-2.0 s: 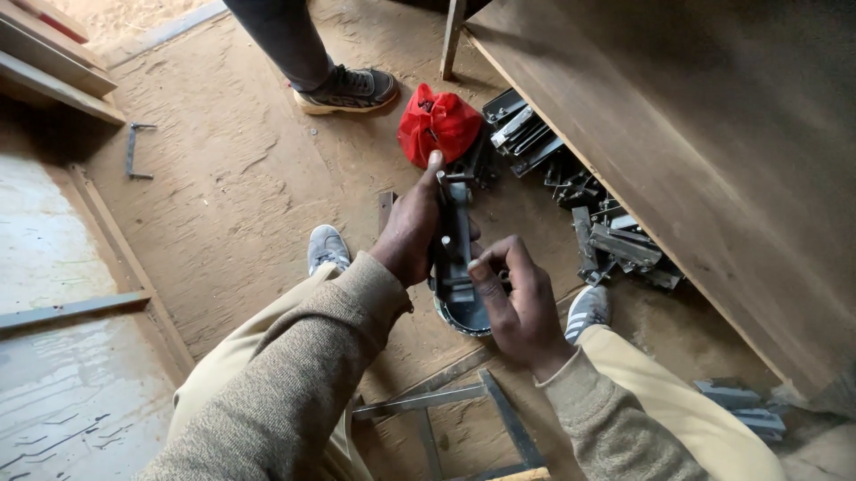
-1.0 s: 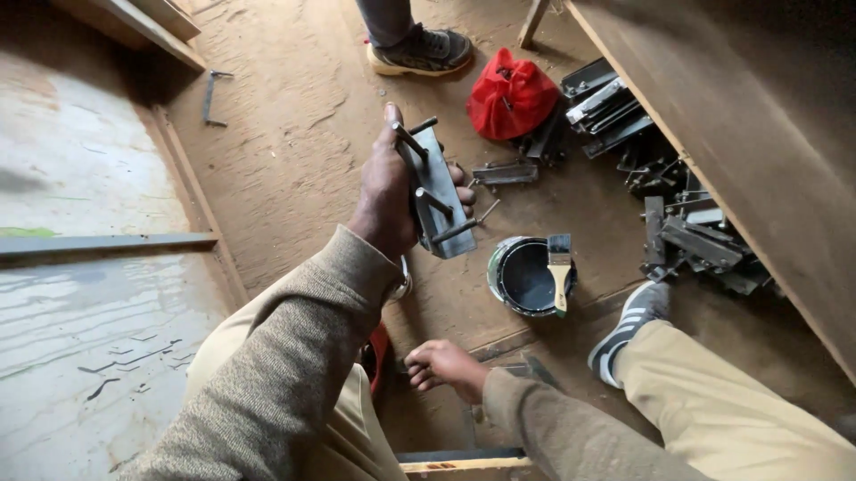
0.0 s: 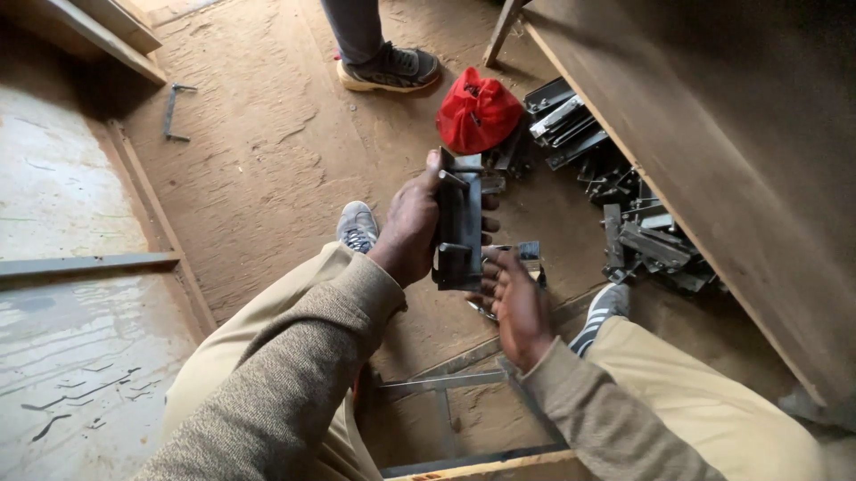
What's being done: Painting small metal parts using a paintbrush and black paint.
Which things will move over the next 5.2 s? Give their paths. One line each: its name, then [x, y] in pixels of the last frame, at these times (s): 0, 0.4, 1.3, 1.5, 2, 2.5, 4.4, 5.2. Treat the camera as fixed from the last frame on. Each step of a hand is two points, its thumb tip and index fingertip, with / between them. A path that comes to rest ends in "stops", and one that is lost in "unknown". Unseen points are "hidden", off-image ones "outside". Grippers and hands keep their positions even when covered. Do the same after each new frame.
metal angle bracket with two holes: [447, 224] [521, 250] [603, 249] [601, 247] [592, 259] [563, 277] hidden [838, 309]
grey metal angle bracket with two pins: [463, 222] [532, 223] [627, 248] [619, 251] [612, 273] [583, 290] hidden outside
dark metal angle bracket with two pins: [449, 222] [508, 236] [472, 173] [434, 203] [388, 215] [398, 197] [201, 160] [581, 303]
rusty metal angle bracket with two pins: [424, 197] [424, 197] [424, 197] [424, 197] [424, 197] [414, 192] [209, 139] [608, 295]
thin grey metal bracket with two pins: [171, 112] [171, 112] [171, 112] [171, 112] [171, 112] [171, 112] [219, 145] [591, 302]
left hand: [438, 149]/[474, 184] [520, 166]/[520, 206] [491, 171]/[471, 183] [447, 216]/[436, 213] [419, 221]/[402, 200] [414, 209]/[406, 208] [221, 161]/[213, 174] [577, 317]/[561, 316]
right hand: [508, 252]/[479, 250] [526, 237]/[513, 219] [642, 253]/[640, 255] [611, 246]/[631, 245] [611, 254]/[643, 273] [585, 257]/[586, 260] unknown

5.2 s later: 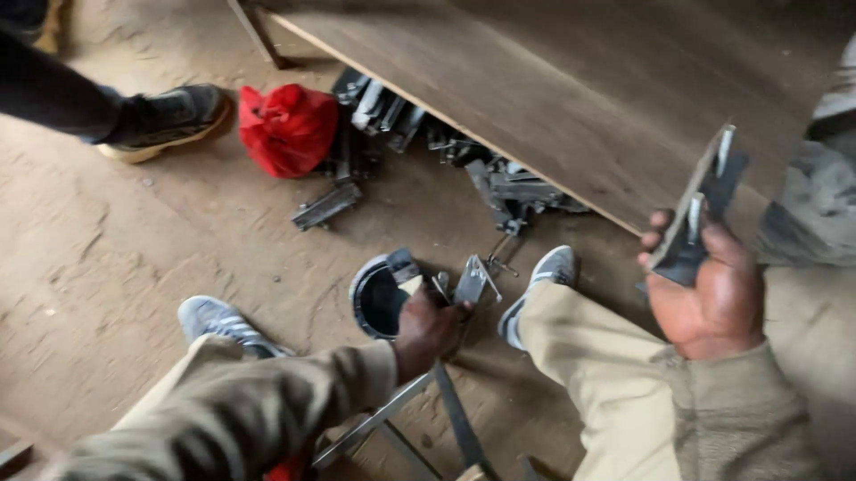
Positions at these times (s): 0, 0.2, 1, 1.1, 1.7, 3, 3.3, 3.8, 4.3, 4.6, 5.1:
paintbrush with pale green-tipped handle: [407, 274] [407, 274] [407, 274] [407, 274] [407, 274] [403, 282] [403, 274] [411, 293] [381, 304] [385, 299] [377, 330]
metal angle bracket with two holes: [685, 200] [693, 221] [577, 229] [562, 245] [616, 242] [340, 247] [312, 232] [277, 226] [263, 233] [260, 231] [257, 214]
grey metal angle bracket with two pins: [709, 207] [713, 220] [616, 228] [602, 239] [488, 288] [489, 298] stops
dark metal angle bracket with two pins: [468, 285] [489, 286] hidden hidden hidden hidden hidden hidden hidden hidden hidden
rusty metal angle bracket with two pins: [471, 283] [498, 284] hidden hidden hidden hidden hidden hidden hidden hidden hidden
thin grey metal bracket with two pins: [473, 283] [497, 285] hidden hidden hidden hidden hidden hidden hidden hidden hidden
left hand: [469, 303]/[456, 307] [497, 293]/[465, 296] [533, 232]/[534, 230] [561, 227]/[562, 229] [500, 274]/[497, 274] [338, 267]/[336, 263] [290, 235]/[303, 241] [217, 214]/[254, 232] [222, 224]/[253, 245] [246, 231]/[258, 255] [240, 230]/[261, 239]
right hand: [699, 213]/[691, 212] [697, 232]/[693, 220] [600, 229]/[613, 212] [593, 230]/[614, 206] [617, 223]/[604, 231] [410, 302]/[428, 289] [419, 284]/[430, 273] [432, 279]/[438, 265] [397, 300]/[397, 292] [401, 299]/[403, 292] [407, 325]/[407, 318]

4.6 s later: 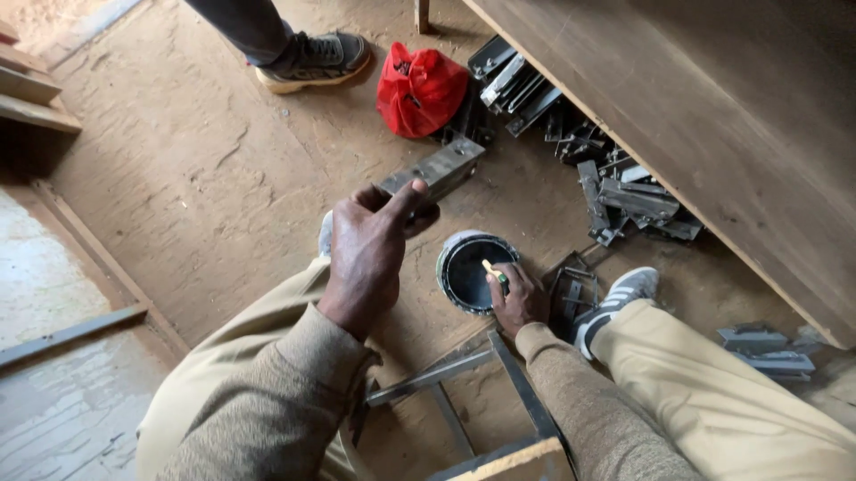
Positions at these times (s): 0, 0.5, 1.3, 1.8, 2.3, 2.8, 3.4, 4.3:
paintbrush with pale green-tipped handle: [492, 271] [480, 292] [618, 243] [698, 226] [645, 224] [614, 231] [676, 227] [535, 272]
metal angle bracket with two holes: [431, 176] [428, 161] [508, 204] [516, 203] [510, 205] [515, 202] [523, 191] [527, 189]
left hand: [423, 173]/[419, 198] [412, 171]/[421, 184] [470, 210]/[474, 206] [468, 217]/[475, 209] [466, 223]/[472, 213] [478, 212]/[487, 202] [481, 202]/[488, 189] [468, 193]/[472, 211]
right hand: [487, 278]/[489, 272] [486, 304]/[488, 297] [668, 225]/[634, 227] [703, 217]/[694, 215] [657, 220]/[646, 214] [625, 238]/[616, 233] [660, 233]/[664, 228] [547, 286]/[551, 282]

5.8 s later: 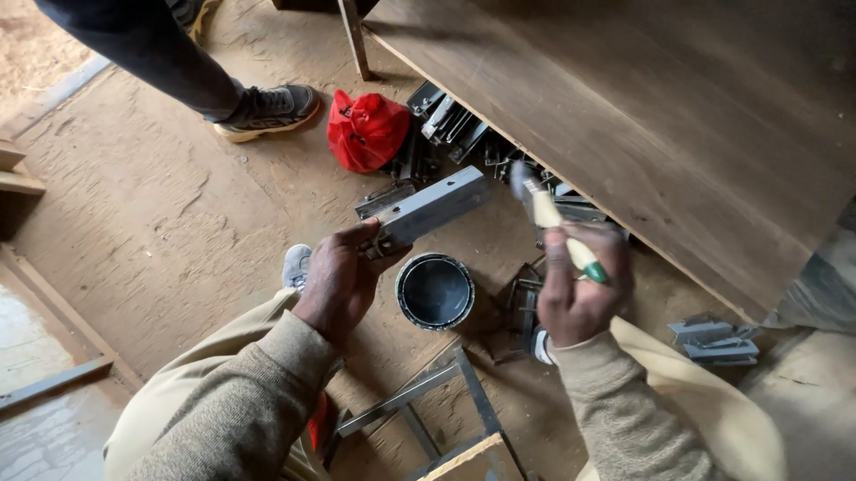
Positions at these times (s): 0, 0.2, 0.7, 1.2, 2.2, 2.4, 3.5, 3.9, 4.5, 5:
paintbrush with pale green-tipped handle: [554, 220] [477, 258] [529, 229] [544, 216] [574, 206] [559, 214] [540, 219] [458, 277] [560, 216] [583, 202]
metal angle bracket with two holes: [431, 210] [433, 207] [451, 209] [449, 215] [443, 205] [426, 198] [438, 199] [439, 202] [444, 208] [447, 208]
left hand: [378, 218]/[379, 222] [380, 217]/[379, 220] [413, 217]/[422, 225] [406, 226]/[416, 233] [398, 206]/[407, 215] [385, 206]/[383, 212] [402, 216]/[397, 221] [400, 217]/[391, 231] [401, 225]/[385, 239] [405, 225]/[399, 223]
right hand: [551, 235]/[552, 238] [475, 276]/[481, 279] [532, 228]/[533, 235] [557, 214]/[558, 217] [596, 199]/[594, 212] [571, 206]/[579, 218] [539, 225]/[545, 223] [453, 289]/[460, 284] [562, 220]/[565, 229] [612, 194]/[605, 203]

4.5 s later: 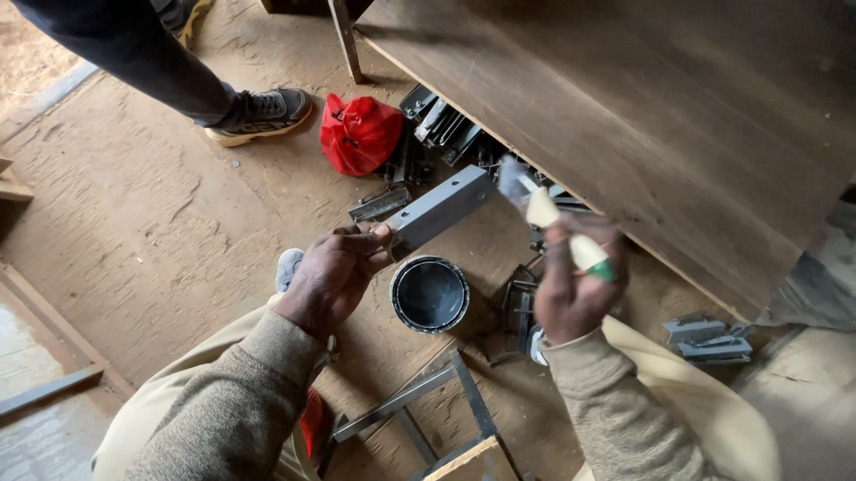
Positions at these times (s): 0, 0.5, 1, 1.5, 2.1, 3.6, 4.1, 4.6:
paintbrush with pale green-tipped handle: [551, 218] [575, 204] [498, 229] [540, 208] [578, 200] [559, 211] [574, 209] [526, 203]
metal angle bracket with two holes: [436, 211] [440, 210] [449, 218] [442, 221] [445, 214] [441, 204] [422, 175] [442, 208]
left hand: [394, 228]/[378, 242] [398, 228]/[392, 226] [417, 243]/[407, 225] [419, 240]/[410, 223] [409, 236]/[402, 218] [391, 230]/[388, 228] [394, 221]/[389, 205] [416, 268]/[428, 202]
right hand: [553, 222]/[556, 231] [602, 196]/[596, 204] [525, 210]/[521, 222] [581, 194]/[567, 207] [610, 190]/[594, 199] [557, 220]/[558, 221] [598, 216]/[592, 226] [557, 206]/[541, 200]

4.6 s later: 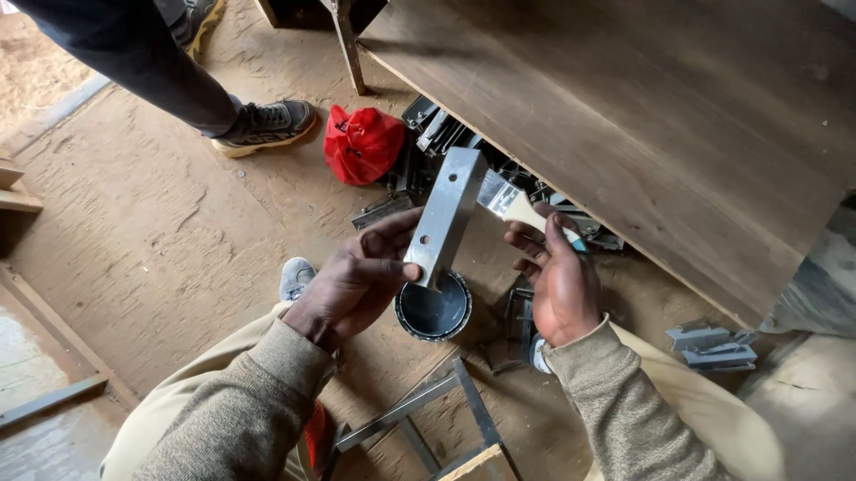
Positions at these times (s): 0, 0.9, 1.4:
paintbrush with pale green-tipped handle: [527, 212] [503, 225] [521, 221]
metal angle bracket with two holes: [444, 218] [388, 205] [372, 195]
left hand: [419, 277]/[430, 212] [292, 186]/[374, 166] [243, 178]/[344, 161]
right hand: [557, 215]/[542, 209] [535, 223]/[517, 215] [555, 222]/[535, 213]

